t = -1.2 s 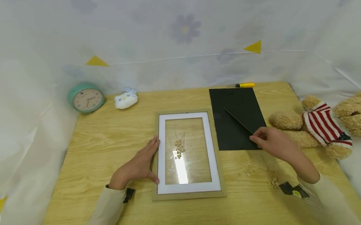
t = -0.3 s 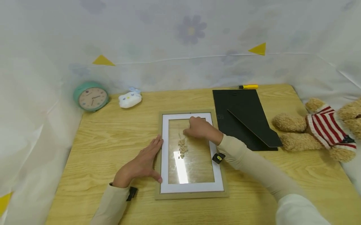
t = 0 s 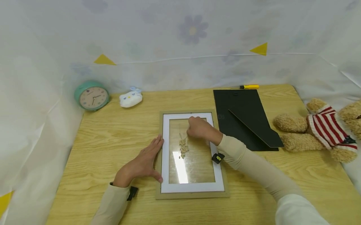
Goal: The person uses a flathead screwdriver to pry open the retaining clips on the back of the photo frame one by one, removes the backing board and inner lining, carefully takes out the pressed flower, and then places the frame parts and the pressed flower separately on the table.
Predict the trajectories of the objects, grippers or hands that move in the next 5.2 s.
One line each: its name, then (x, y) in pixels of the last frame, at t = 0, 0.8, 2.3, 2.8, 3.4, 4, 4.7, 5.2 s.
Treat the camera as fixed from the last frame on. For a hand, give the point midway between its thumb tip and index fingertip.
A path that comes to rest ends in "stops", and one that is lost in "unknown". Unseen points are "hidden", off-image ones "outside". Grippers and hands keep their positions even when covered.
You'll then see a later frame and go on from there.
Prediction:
dried pressed flower sprig: (183, 146) (201, 148) (249, 166) (250, 180) (250, 180) (250, 183) stops
right hand: (193, 130) (194, 132) (242, 148) (253, 163) (253, 163) (223, 158) (217, 151) (217, 150)

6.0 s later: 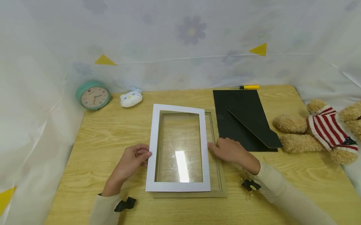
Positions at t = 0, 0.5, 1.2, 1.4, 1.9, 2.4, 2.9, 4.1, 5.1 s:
white rectangular mat border: (179, 147) (135, 146) (113, 153) stops
wooden photo frame: (188, 151) (188, 151) (188, 151) (188, 151) (188, 151) (188, 151) (188, 151) (188, 153) (190, 171)
clear plastic sheet: (188, 151) (188, 151) (188, 151) (188, 151) (188, 151) (188, 151) (188, 151) (188, 153) (190, 171)
left hand: (152, 152) (108, 153) (85, 158) (87, 160) (86, 161) (99, 153) (152, 140) (162, 143) (168, 168)
right hand: (217, 149) (218, 152) (218, 152) (219, 151) (221, 151) (221, 151) (221, 152) (221, 152) (224, 169)

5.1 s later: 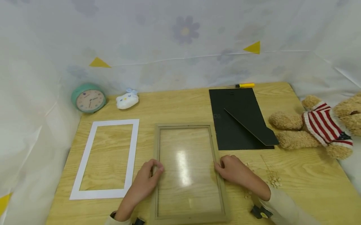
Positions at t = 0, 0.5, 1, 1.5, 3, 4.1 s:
wooden photo frame: (187, 171) (189, 175) (189, 175) (189, 176) (189, 183) (189, 183)
clear plastic sheet: (187, 171) (189, 174) (188, 173) (178, 168) (173, 112) (173, 112)
left hand: (165, 168) (166, 173) (166, 171) (151, 159) (180, 122) (175, 121)
right hand: (221, 168) (223, 171) (223, 172) (224, 172) (225, 179) (225, 179)

